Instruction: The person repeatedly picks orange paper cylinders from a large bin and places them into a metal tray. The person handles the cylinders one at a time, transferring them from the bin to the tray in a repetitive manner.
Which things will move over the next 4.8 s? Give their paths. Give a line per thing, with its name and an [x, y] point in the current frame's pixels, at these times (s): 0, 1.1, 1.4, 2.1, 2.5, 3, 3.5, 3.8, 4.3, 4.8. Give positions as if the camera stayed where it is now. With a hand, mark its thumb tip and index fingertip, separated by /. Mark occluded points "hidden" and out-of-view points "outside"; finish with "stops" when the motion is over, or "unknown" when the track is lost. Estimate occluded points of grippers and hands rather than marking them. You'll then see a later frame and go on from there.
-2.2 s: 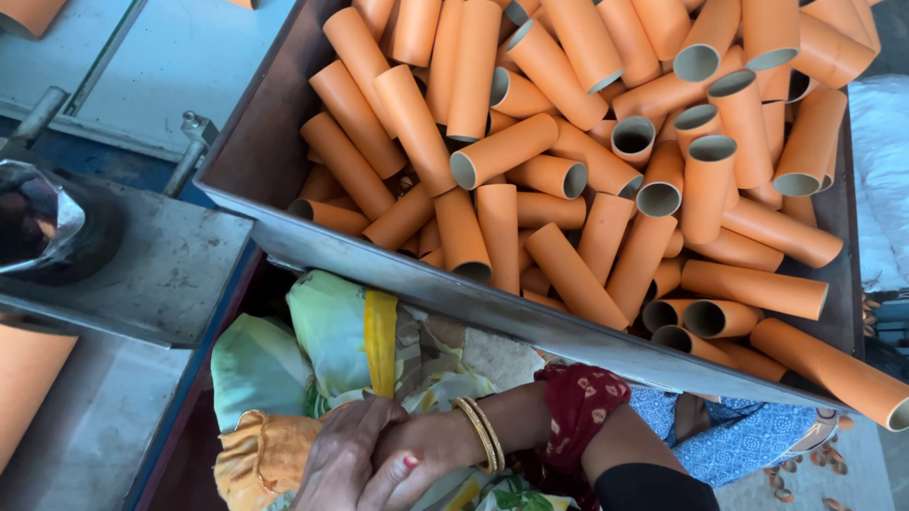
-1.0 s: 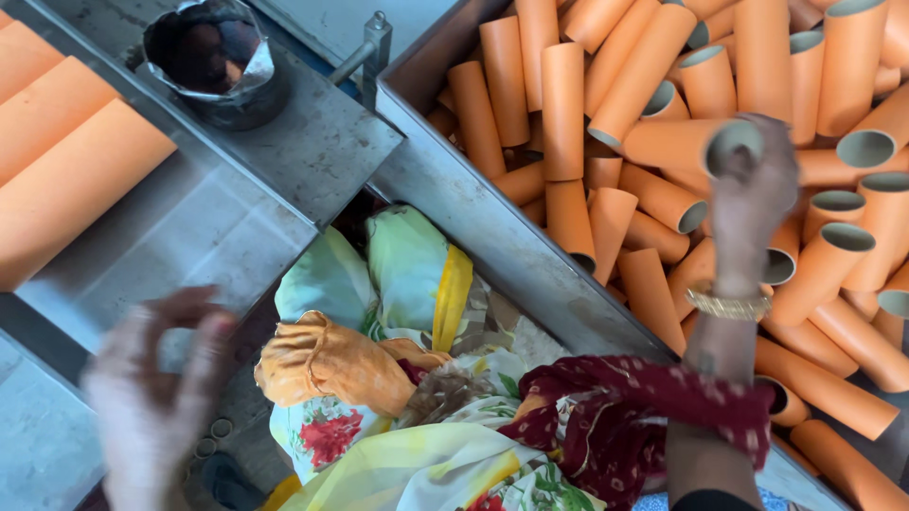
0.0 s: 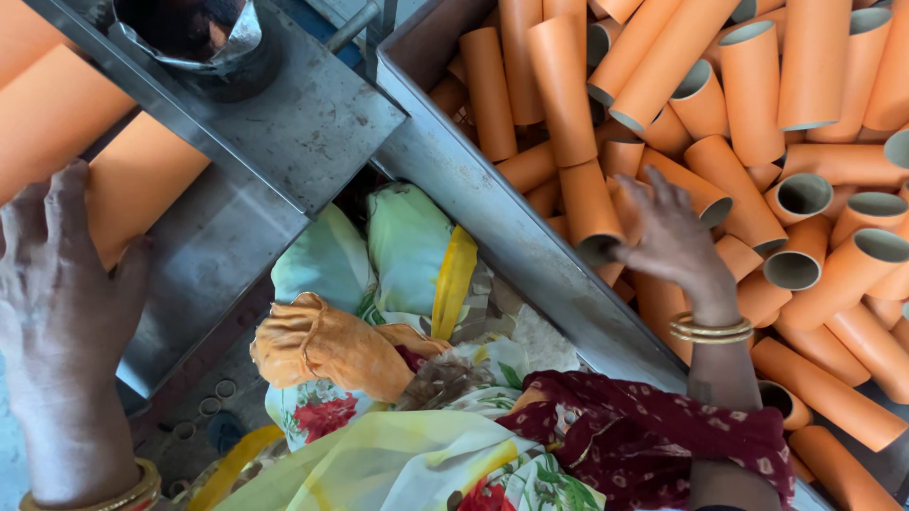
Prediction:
orange paper cylinder: [135, 185] outside outside outside outside outside hidden hidden hidden hidden
orange paper cylinder: hidden [363, 312] [136, 233] outside outside outside outside outside outside hidden
orange paper cylinder: hidden [437, 221] [433, 247] [255, 289] [37, 219] outside stops
orange paper cylinder: hidden hidden hidden [523, 126] [546, 138] [644, 136] [165, 257] [85, 233] [46, 230] outside
left hand: [145, 248]/[77, 175] [340, 301]/[350, 238] [155, 294]/[81, 218] [342, 330]/[277, 236] [183, 245]/[83, 151] [260, 287]/[175, 215] [235, 302]/[174, 220] [164, 265]/[85, 215] [161, 268]/[81, 220] [151, 265]/[80, 229]
right hand: [617, 255]/[625, 178] [551, 242]/[547, 235] [528, 266]/[527, 262] [495, 230]/[473, 208] [543, 109]/[559, 63] [721, 184]/[737, 163] [556, 135]/[565, 90] [515, 161]/[508, 147] [539, 142]/[539, 121] [506, 134]/[509, 132]

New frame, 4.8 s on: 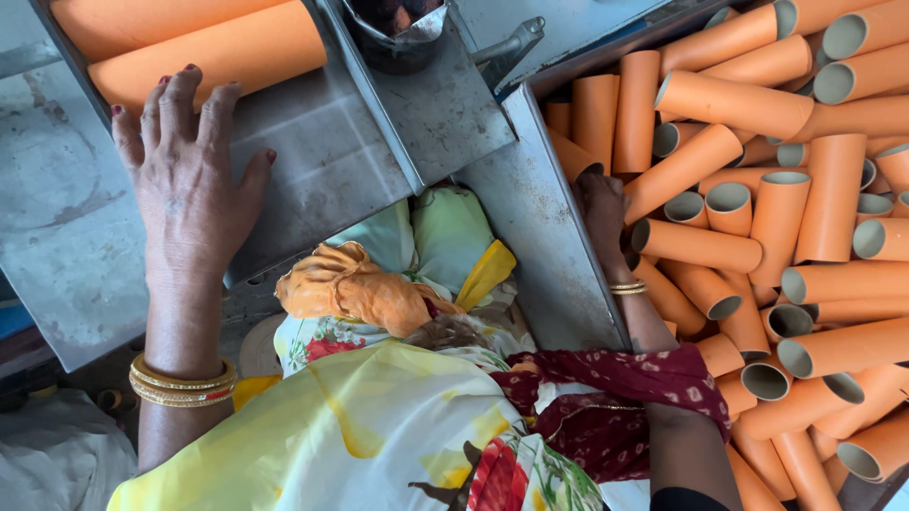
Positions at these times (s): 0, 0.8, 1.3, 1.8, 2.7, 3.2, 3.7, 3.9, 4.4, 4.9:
orange paper cylinder: [210, 60] outside stops
orange paper cylinder: [575, 160] [420, 192] [249, 73] outside stops
orange paper cylinder: [682, 170] [682, 170] [703, 167] [572, 291] outside stops
orange paper cylinder: hidden hidden hidden [710, 237] [734, 212] [400, 184] [247, 114] [242, 123] [237, 114] [220, 6]
orange paper cylinder: hidden hidden hidden hidden hidden hidden hidden hidden [595, 137] [720, 269]
orange paper cylinder: hidden hidden hidden hidden hidden hidden [616, 98] [597, 111] [611, 122] [738, 183]
left hand: [262, 162]/[226, 105] [387, 249]/[404, 162] [246, 164]/[218, 93] [459, 311]/[503, 239] [338, 207]/[322, 119] [370, 219]/[401, 137] [275, 165]/[245, 87] [277, 167]/[245, 91] [269, 161]/[240, 85] [380, 221]/[366, 129]
right hand: [579, 184]/[582, 183] [597, 214]/[600, 191] [663, 196]/[662, 178] [643, 303]/[651, 288] [790, 230]/[797, 198] [595, 160]/[591, 126] [571, 124]/[590, 87] [562, 140]/[581, 96] [564, 161]/[567, 132] [719, 284]/[795, 244]

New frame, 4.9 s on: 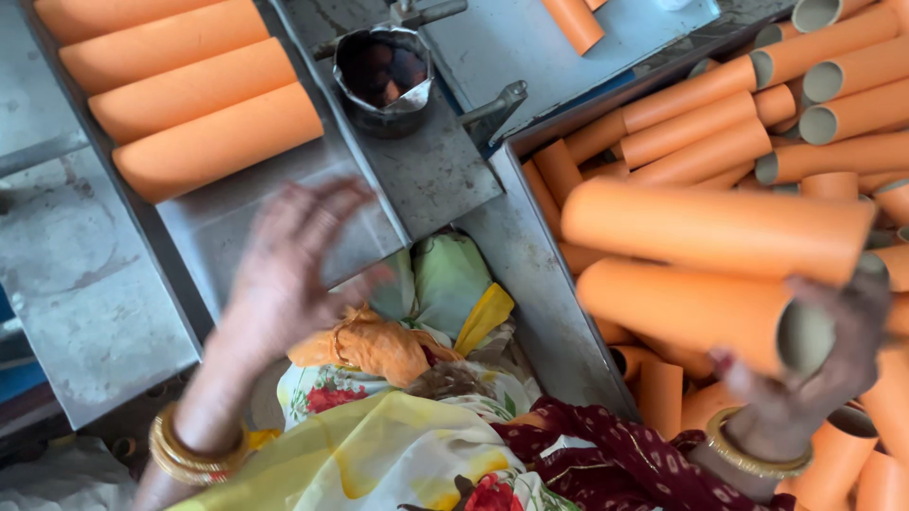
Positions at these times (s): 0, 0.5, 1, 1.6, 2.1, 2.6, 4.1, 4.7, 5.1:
orange paper cylinder: [703, 315] [481, 224] [482, 123] stops
orange paper cylinder: [717, 230] [516, 331] [508, 308] [306, 207] [291, 161] [275, 143] [211, 47] stops
orange paper cylinder: hidden hidden [881, 166] [881, 166] [895, 166] [892, 193] [302, 152] [271, 136] [214, 63]
orange paper cylinder: hidden hidden hidden hidden hidden hidden [773, 252] [336, 169] [305, 151]
left hand: [380, 277]/[364, 197] [369, 268]/[364, 181] [366, 268]/[349, 179] [318, 249]/[298, 162] [292, 228]/[268, 156] [338, 247]/[323, 176] [423, 269]/[422, 195] [307, 230]/[283, 138] [280, 211]/[251, 129]
right hand: [707, 327]/[777, 287] [539, 316]/[537, 260] [524, 322]/[533, 260] [693, 203]/[722, 170] [779, 217]/[813, 193] [856, 220]/[857, 217] [677, 286]/[710, 280] [699, 241]/[732, 235] [714, 266]/[725, 256]

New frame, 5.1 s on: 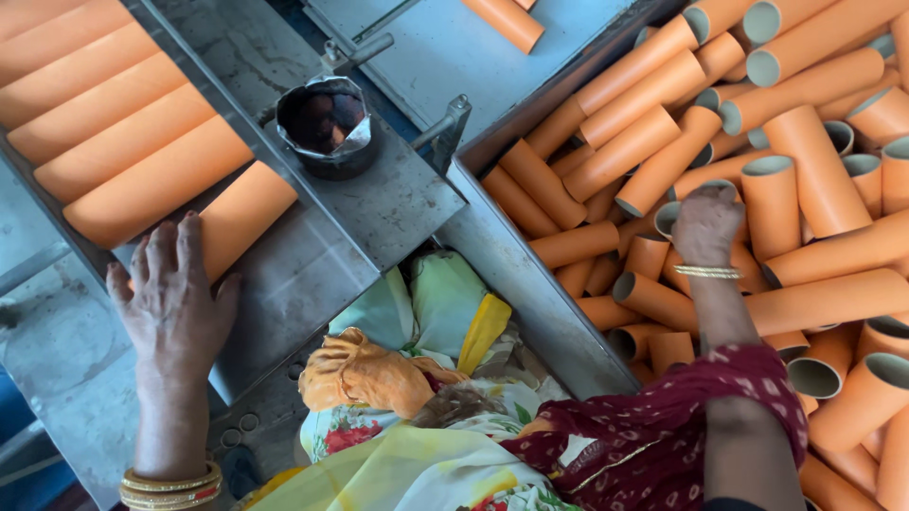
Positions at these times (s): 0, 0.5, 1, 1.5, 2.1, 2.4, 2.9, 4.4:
orange paper cylinder: [230, 224] [133, 234] [133, 234] [133, 234] [133, 234] [133, 234] [133, 234] hidden
orange paper cylinder: hidden [631, 244] [177, 309] [139, 248] [55, 252] [55, 252] [55, 252] hidden
orange paper cylinder: hidden [681, 183] [414, 215] [278, 105] [248, 203] [279, 248] [181, 220] [254, 165]
orange paper cylinder: hidden hidden hidden hidden hidden hidden [572, 161] [516, 244]
left hand: [236, 281]/[186, 216] [431, 349]/[420, 273] [276, 313]/[239, 240] [240, 278]/[193, 221] [306, 288]/[238, 221] [296, 290]/[271, 210] [223, 264]/[175, 204] [447, 335]/[435, 257]
right hand: [691, 218]/[699, 206] [763, 247]/[772, 237] [506, 174]/[513, 168] [320, 88]/[325, 77] [387, 216]/[371, 207] [494, 203]/[491, 167] [614, 166]/[599, 137] [575, 287]/[594, 273]

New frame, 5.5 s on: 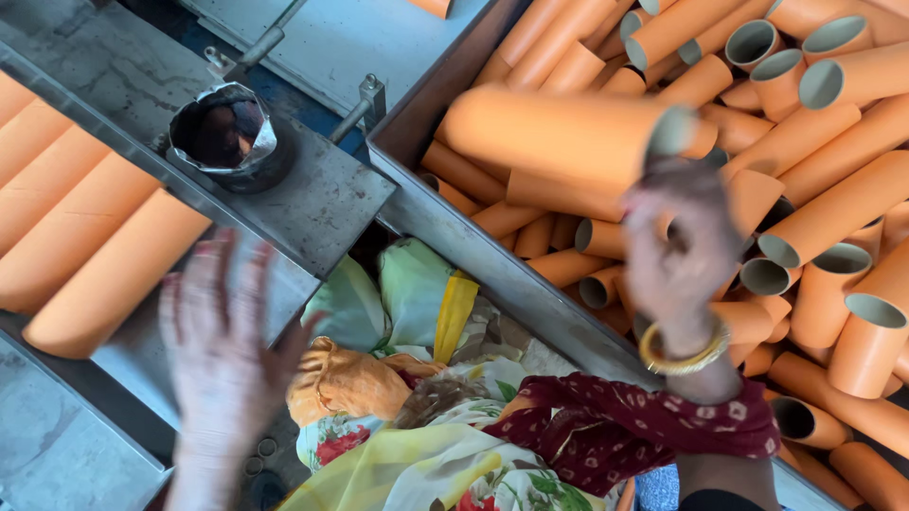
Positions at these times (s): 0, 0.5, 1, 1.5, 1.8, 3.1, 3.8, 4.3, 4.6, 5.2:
orange paper cylinder: [568, 138] [258, 259] [174, 271] outside stops
orange paper cylinder: hidden [651, 123] [645, 124] [623, 58] [381, 328] [24, 253] stops
orange paper cylinder: hidden [622, 160] [627, 165] [595, 122] [408, 400] [189, 286] [25, 253] stops
orange paper cylinder: [568, 196] [568, 196] [568, 196] [568, 196] [568, 196] [563, 188] [498, 150] [258, 290] [137, 281] outside
orange paper cylinder: hidden hidden hidden hidden hidden hidden hidden hidden [561, 162] [476, 163]
left hand: [319, 322]/[257, 247] [254, 321]/[202, 247] [182, 328]/[128, 281] [251, 314]/[185, 255] [397, 379]/[356, 281] [225, 332]/[156, 252] [299, 335]/[229, 256] [293, 332]/[246, 250] [177, 308]/[119, 252] [350, 319]/[316, 250]
right hand: [638, 192]/[639, 192] [636, 134]/[674, 88] [679, 151]/[722, 116] [652, 116]/[669, 77] [477, 320]/[468, 309] [603, 179]/[620, 138] [565, 186]/[552, 173] [513, 204]/[511, 165] [592, 203]/[604, 153] [541, 218]/[571, 144]

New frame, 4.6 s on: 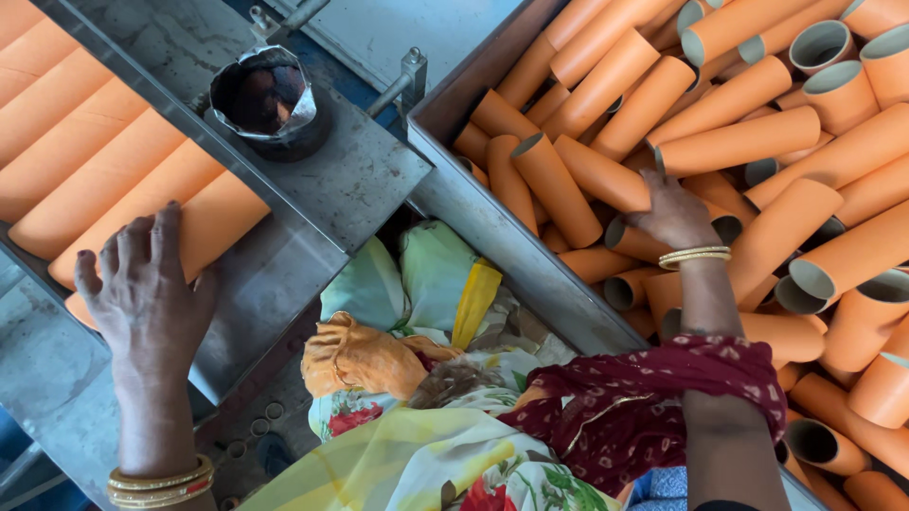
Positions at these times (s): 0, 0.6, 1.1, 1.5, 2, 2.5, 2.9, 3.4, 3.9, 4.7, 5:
orange paper cylinder: [185, 241] [46, 186] [46, 186] [46, 186] [46, 186] [46, 186] hidden hidden hidden hidden hidden
orange paper cylinder: [604, 173] [552, 165] [238, 251] [212, 243] [208, 243] [124, 219] stops
orange paper cylinder: hidden hidden [518, 195] [523, 197] [592, 217] [673, 191] [394, 284] [202, 248] [155, 222] stops
orange paper cylinder: hidden hidden [557, 208] [563, 215] [633, 242] [644, 233] [525, 314] [541, 273] [414, 277] [219, 236] [219, 234]
orange paper cylinder: hidden hidden hidden hidden [617, 45] [617, 45] [617, 45] [617, 45] [617, 45] [639, 38] [607, 81]
orange paper cylinder: hidden hidden hidden hidden [603, 105] [603, 105] [603, 105] [603, 105] [603, 105] [608, 116] [603, 133]
left hand: [213, 272]/[167, 212] [383, 303]/[363, 232] [249, 301]/[194, 233] [225, 288]/[171, 240] [223, 281]/[177, 240] [379, 338]/[331, 258] [367, 351]/[347, 261] [247, 297]/[189, 229] [408, 337]/[385, 244] [227, 280]/[183, 225] [226, 279]/[178, 225]
right hand: [626, 217]/[645, 168] [588, 227]/[632, 157] [513, 140]/[529, 107] [537, 166]/[528, 144] [633, 190]/[629, 164] [739, 236]/[744, 245] [569, 314]/[562, 319] [578, 276]/[574, 278] [547, 185]/[544, 145] [639, 54]/outside [638, 106]/[664, 43]

